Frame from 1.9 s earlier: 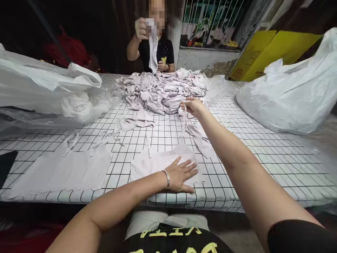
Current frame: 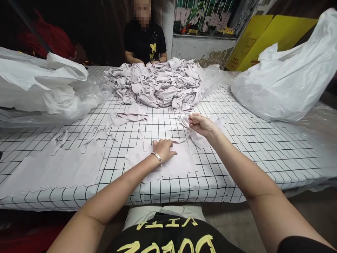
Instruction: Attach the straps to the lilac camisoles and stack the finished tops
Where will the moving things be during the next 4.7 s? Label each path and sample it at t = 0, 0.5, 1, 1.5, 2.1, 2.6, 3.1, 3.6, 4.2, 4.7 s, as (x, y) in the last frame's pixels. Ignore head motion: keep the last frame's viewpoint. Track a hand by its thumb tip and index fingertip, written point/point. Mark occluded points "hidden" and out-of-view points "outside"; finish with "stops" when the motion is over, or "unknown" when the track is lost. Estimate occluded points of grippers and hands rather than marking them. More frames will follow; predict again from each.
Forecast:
lilac camisole: (161, 160) (162, 161) (163, 162) (162, 162) (162, 161) (162, 162) (162, 162) (161, 161) (164, 153) (163, 154)
left hand: (177, 153)/(173, 149) (174, 152)/(171, 152) (174, 152)/(170, 153) (175, 153)/(169, 154) (175, 152)/(170, 153) (175, 153)/(170, 154) (172, 151)/(168, 149) (176, 189)/(179, 168) (149, 175)/(154, 164) (134, 177)/(144, 177)
right hand: (188, 118)/(191, 118) (175, 141)/(178, 141) (172, 147)/(176, 147) (170, 149)/(173, 150) (173, 148)/(176, 149) (173, 149)/(175, 149) (170, 146)/(173, 147) (172, 120)/(173, 120) (174, 127)/(171, 123) (173, 121)/(173, 117)

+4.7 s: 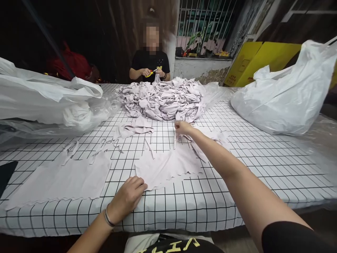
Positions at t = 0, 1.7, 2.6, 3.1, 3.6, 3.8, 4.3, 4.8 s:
lilac camisole: (167, 167) outside outside outside outside outside outside outside
left hand: (139, 190)/(149, 190) (73, 133)/(69, 126) (25, 191)/(30, 182) (46, 174)/(34, 171) unknown
right hand: (177, 134)/(177, 130) (145, 122)/(148, 119) (95, 177)/(101, 170) (91, 158)/(92, 148) (96, 141)/(98, 137) (92, 140)/(95, 139) (98, 143)/(99, 136) (68, 142)/(68, 136)

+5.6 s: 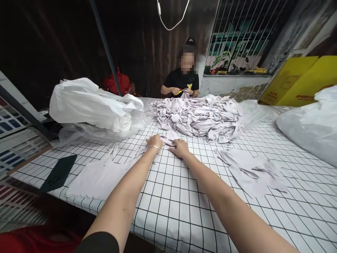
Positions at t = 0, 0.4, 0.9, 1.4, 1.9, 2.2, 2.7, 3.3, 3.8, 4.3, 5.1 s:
lilac camisole: (168, 138) (189, 148) (225, 186) (224, 175) (210, 155) (205, 170) (214, 173) (198, 179) (204, 183) (210, 122) (204, 186)
lilac camisole: (253, 171) (253, 171) (253, 171) (253, 171) (253, 171) (253, 171) (253, 171) (253, 171) (253, 171) (253, 171) (251, 162)
left hand: (162, 139)/(161, 139) (162, 117)/(158, 118) (205, 170)/(200, 173) (212, 144)/(214, 143) (182, 147)/(183, 143) (185, 156)/(182, 149) (223, 165)/(221, 164) (174, 155)/(172, 152) (173, 173)/(177, 174) (184, 107)/(184, 105) (166, 189)/(171, 186)
right hand: (174, 143)/(175, 144) (208, 139)/(205, 135) (246, 186)/(244, 185) (217, 159)/(219, 154) (241, 156)/(249, 150) (226, 162)/(232, 158) (227, 153)/(225, 149) (215, 172)/(214, 166) (239, 196)/(229, 180) (244, 121)/(248, 119) (260, 160)/(260, 156)

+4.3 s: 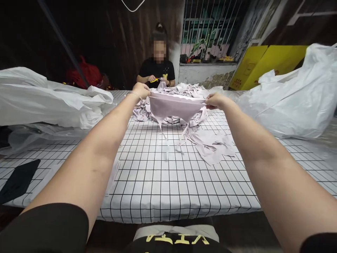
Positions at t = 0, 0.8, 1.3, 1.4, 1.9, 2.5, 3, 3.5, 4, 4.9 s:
lilac camisole: (175, 108) (172, 164) (170, 165) (170, 165) (170, 164) (171, 175) (177, 174) (170, 176) stops
lilac camisole: (214, 145) (213, 139) (218, 138) stops
left hand: (150, 96)/(151, 94) (140, 173)/(146, 169) (150, 157)/(151, 154) (152, 156)/(151, 154) (144, 170)/(138, 175) (159, 155)/(156, 158) (162, 165)/(161, 167) (161, 145)/(163, 147) (162, 152)/(160, 155) (161, 169)/(160, 167)
right hand: (202, 104)/(205, 102) (219, 135)/(219, 133) (190, 160)/(192, 157) (190, 159)/(194, 157) (199, 175)/(209, 178) (158, 144)/(159, 145) (161, 116)/(159, 115) (164, 161)/(167, 157) (166, 157)/(169, 157) (164, 154)/(169, 155)

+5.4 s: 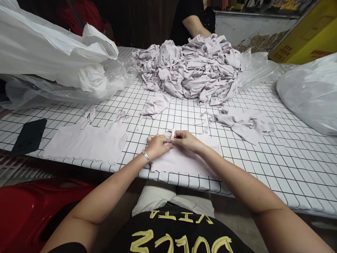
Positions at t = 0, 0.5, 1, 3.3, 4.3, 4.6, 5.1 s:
left hand: (174, 147)/(171, 146) (175, 146)/(169, 148) (171, 147)/(170, 145) (114, 59)/(106, 51) unknown
right hand: (170, 140)/(174, 142) (169, 142)/(175, 143) (173, 143)/(177, 141) (199, 116)/(200, 114) (217, 97)/(217, 99) (227, 84)/(222, 88) (221, 131)/(226, 123)

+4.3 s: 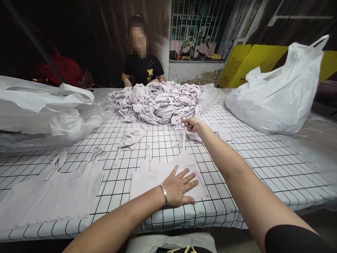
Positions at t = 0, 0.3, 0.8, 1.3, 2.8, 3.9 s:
lilac camisole: (164, 178) (164, 178) (170, 182) (171, 181) (168, 184) (169, 186)
right hand: (183, 121)/(183, 122) (186, 111)/(183, 115) (189, 150)/(192, 142) (191, 159)/(193, 151) (177, 165)/(178, 162) (175, 170)/(177, 171)

